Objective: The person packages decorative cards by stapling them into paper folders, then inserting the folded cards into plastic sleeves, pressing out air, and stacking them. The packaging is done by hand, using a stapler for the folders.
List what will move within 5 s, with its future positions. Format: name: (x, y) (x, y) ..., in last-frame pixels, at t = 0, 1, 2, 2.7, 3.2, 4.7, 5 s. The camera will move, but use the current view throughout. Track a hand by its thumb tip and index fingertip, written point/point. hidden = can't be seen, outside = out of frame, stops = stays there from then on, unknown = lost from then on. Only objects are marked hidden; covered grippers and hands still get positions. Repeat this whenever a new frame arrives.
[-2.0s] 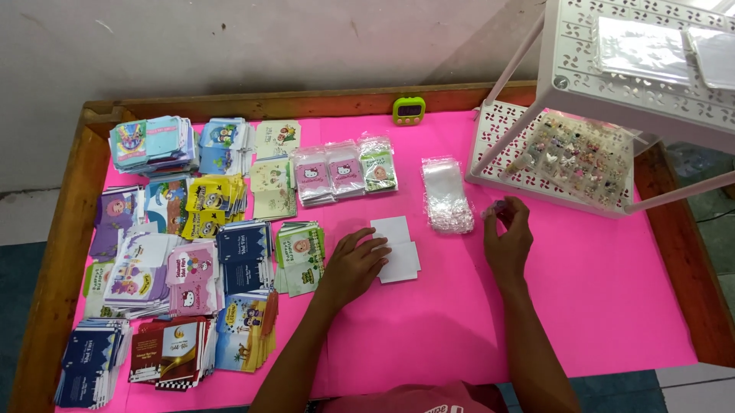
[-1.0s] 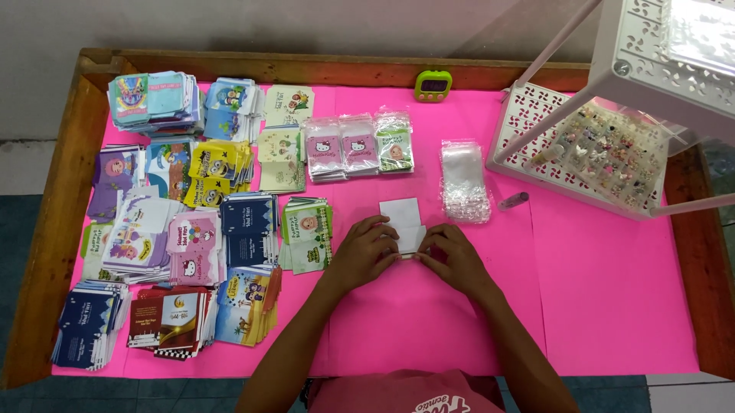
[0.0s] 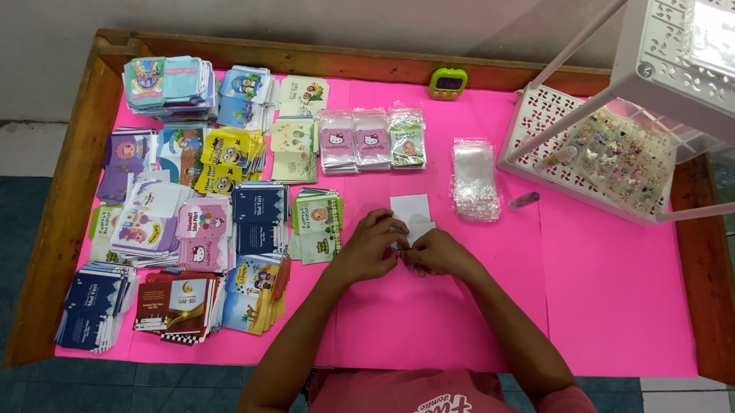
left hand: (394, 256)/(403, 247) (403, 253)/(409, 248) (394, 250)/(417, 242) (423, 263)/(418, 247) (421, 246)/(416, 224) stops
right hand: (405, 258)/(414, 270) (423, 255)/(433, 268) (436, 255)/(443, 266) (425, 235)/(431, 219) (431, 238)/(426, 231) (428, 224)/(436, 239) (433, 230)/(442, 245)

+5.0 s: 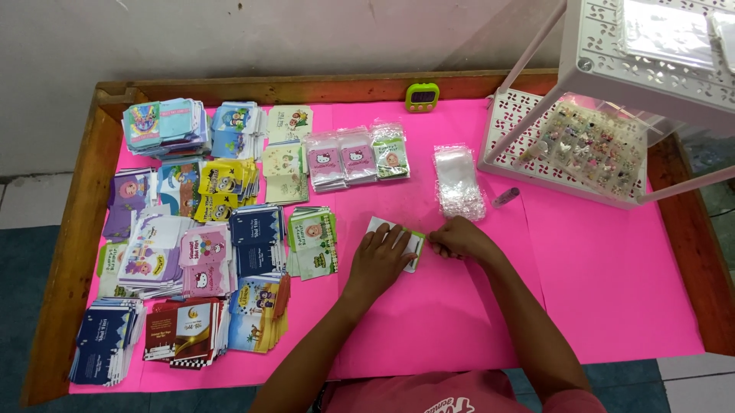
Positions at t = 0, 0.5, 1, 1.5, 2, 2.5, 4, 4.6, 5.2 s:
green cartoon paper folder with white inside: (397, 241) (397, 240) (396, 214) (417, 201) (414, 206) (416, 210) (414, 230) (406, 254) (406, 232)
left hand: (414, 253)/(408, 233) (414, 254)/(407, 232) (414, 254)/(415, 248) (403, 231)/(400, 231) (403, 230)/(399, 222) (397, 233)/(393, 220) (406, 238)/(409, 242) (400, 233)/(400, 234) (403, 239)/(404, 242)
right hand: (427, 238)/(438, 252) (422, 244)/(429, 237) (421, 228)/(421, 219) (407, 231)/(411, 229) (405, 233)/(410, 239) (426, 215)/(409, 241) (420, 219)/(418, 218) (405, 242)/(403, 240) (418, 229)/(408, 236)

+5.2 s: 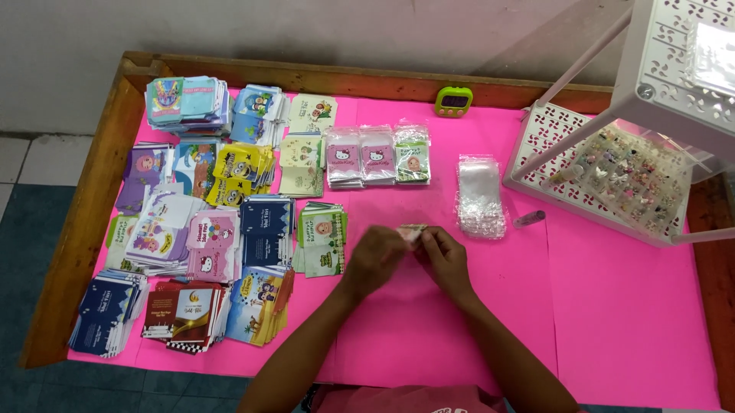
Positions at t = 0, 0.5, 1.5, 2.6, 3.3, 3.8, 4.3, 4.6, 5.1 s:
green cartoon paper folder with white inside: (410, 236) (405, 263) (412, 235) (418, 244) (416, 263) (418, 264) (419, 264) (421, 266) (414, 265)
left hand: (406, 243)/(406, 247) (408, 241)/(402, 231) (398, 230)/(395, 231) (404, 243)/(401, 243) (409, 245)/(412, 239) (414, 248)/(415, 241) (412, 248)/(415, 239) (415, 248)/(417, 239) (408, 242)/(408, 241)
right hand: (423, 234)/(412, 241) (413, 242)/(406, 247) (424, 234)/(425, 232) (443, 228)/(445, 213) (416, 244)/(414, 245) (418, 246)/(416, 249) (417, 245)/(414, 249) (418, 245)/(417, 251) (420, 247)/(410, 247)

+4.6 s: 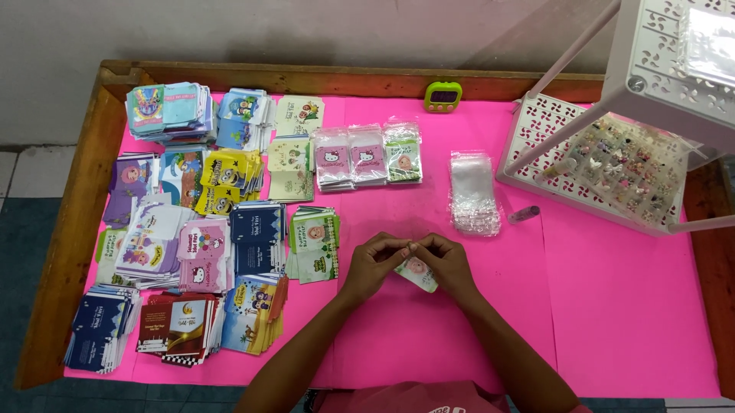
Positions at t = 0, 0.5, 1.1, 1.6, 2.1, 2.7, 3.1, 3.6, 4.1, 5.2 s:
green cartoon paper folder with white inside: (417, 268) (409, 268) (409, 264) (412, 272) (411, 273) (411, 271) (396, 256) (400, 260) (409, 252) (404, 262)
clear plastic sleeve: hidden hidden hidden hidden hidden hidden hidden hidden (473, 191) (355, 224)
left hand: (409, 252)/(411, 242) (402, 245)/(403, 244) (385, 236)/(390, 240) (395, 253)/(394, 254) (390, 254)/(391, 255) (391, 244)/(389, 249) (383, 236)/(382, 237) (388, 239)/(388, 233) (393, 250)/(397, 242) (364, 222)/(360, 209)
right hand: (413, 248)/(412, 253) (415, 249)/(405, 250) (411, 253)/(408, 254) (409, 262)/(406, 261) (406, 265)/(405, 264) (408, 262)/(406, 261) (415, 255)/(414, 255) (468, 218)/(466, 209) (471, 214)/(473, 209) (405, 265)/(409, 249)

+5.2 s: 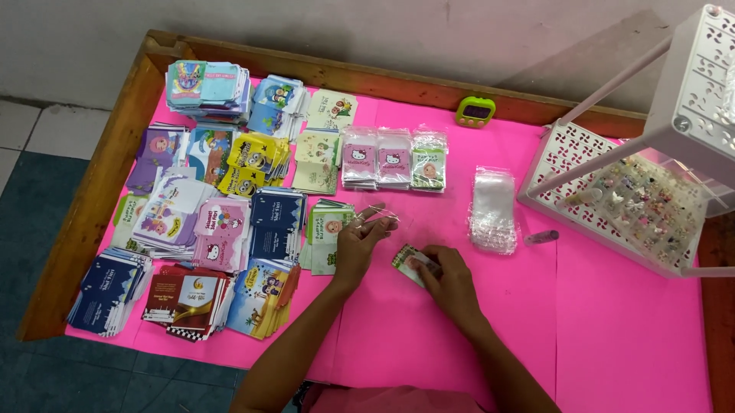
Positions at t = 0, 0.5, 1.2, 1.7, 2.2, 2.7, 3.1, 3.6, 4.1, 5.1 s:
green cartoon paper folder with white inside: (416, 265) (423, 250) (417, 259) (413, 241) (417, 237) stops
clear plastic sleeve: (374, 220) (386, 224) (405, 236) (411, 238) (420, 240) (423, 242) (428, 245) (431, 246) (429, 250) (422, 232)
left hand: (384, 220)/(381, 206) (393, 225)/(393, 213) (410, 246)/(411, 226) (404, 233)/(404, 216) (398, 236)/(398, 230) (414, 245)/(407, 246) (408, 241)/(406, 245) (399, 235)/(402, 231) (400, 236)/(402, 229) (407, 241)/(406, 237)
right hand: (416, 268)/(423, 252) (428, 251)/(433, 244) (422, 258)/(427, 247) (428, 256)/(429, 250) (434, 253)/(436, 248) (432, 253)/(435, 241) (428, 254)/(437, 243) (431, 258)/(440, 249) (431, 259)/(439, 248) (433, 253)/(435, 251)

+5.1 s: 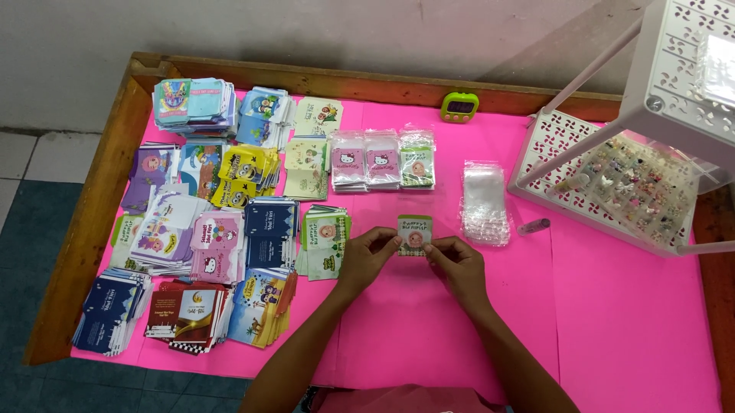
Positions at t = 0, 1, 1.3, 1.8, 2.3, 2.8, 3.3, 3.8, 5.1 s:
green cartoon paper folder with white inside: (415, 235) (414, 235) (415, 234) (417, 229) (416, 226) (415, 222) (412, 224) (427, 160) (416, 160)
clear plastic sleeve: (415, 231) (414, 229) (415, 229) (417, 223) (416, 220) (415, 216) (412, 218) (427, 154) (416, 153)
left hand: (399, 240)/(399, 236) (399, 239)/(399, 236) (397, 238)/(398, 234) (402, 243)/(400, 237) (400, 239)/(399, 234) (399, 239)/(397, 224) (400, 240)/(400, 229) (406, 247)/(405, 230) (340, 216)/(338, 202)
right hand: (426, 250)/(429, 248) (425, 247)/(426, 243) (425, 245)/(427, 243) (424, 246)/(429, 234) (424, 250)/(432, 235) (426, 247)/(433, 235) (424, 245)/(430, 231) (439, 181)/(448, 174) (419, 265)/(418, 253)

